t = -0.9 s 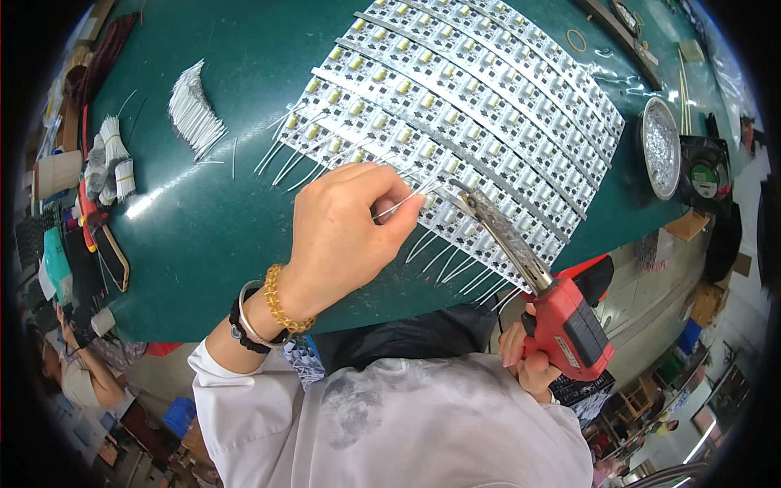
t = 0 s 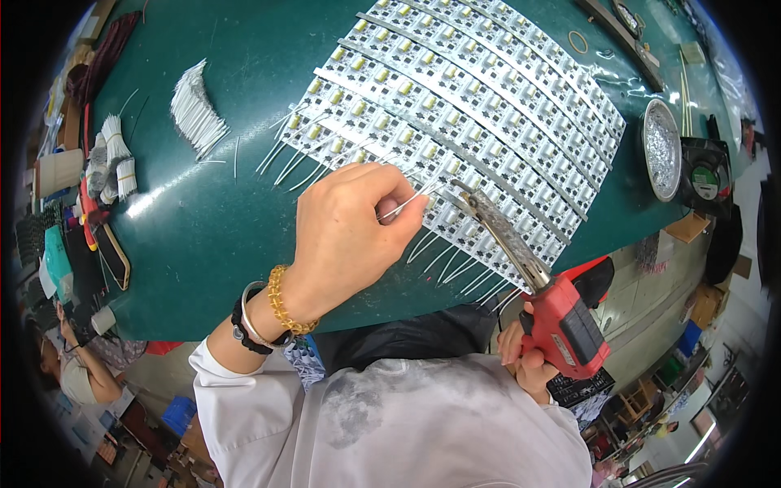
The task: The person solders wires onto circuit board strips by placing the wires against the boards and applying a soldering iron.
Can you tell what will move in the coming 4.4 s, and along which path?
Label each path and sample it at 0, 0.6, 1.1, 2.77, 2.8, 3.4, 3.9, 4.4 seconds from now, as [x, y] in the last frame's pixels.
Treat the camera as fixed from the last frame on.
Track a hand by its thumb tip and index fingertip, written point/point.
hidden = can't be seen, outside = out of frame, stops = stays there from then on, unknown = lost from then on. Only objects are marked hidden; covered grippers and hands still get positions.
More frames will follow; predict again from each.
red soldering gun: [554, 311] [568, 322] [554, 314] [556, 318] [556, 317] [555, 319] [564, 321] [564, 332]
short white wire: [406, 203] [422, 218] [422, 218] [431, 210] [430, 210] [429, 207] [429, 201] [454, 218]
left hand: [414, 201]/[398, 202] [423, 216]/[411, 221] [421, 221]/[406, 221] [440, 207]/[424, 207] [440, 207]/[424, 207] [440, 204]/[422, 205] [423, 212]/[412, 209] [458, 219]/[446, 223]
right hand: [523, 375]/[525, 297] [538, 387]/[539, 307] [520, 379]/[517, 318] [534, 372]/[524, 340] [536, 371]/[526, 341] [513, 366]/[509, 353] [538, 378]/[537, 304] [526, 390]/[540, 324]

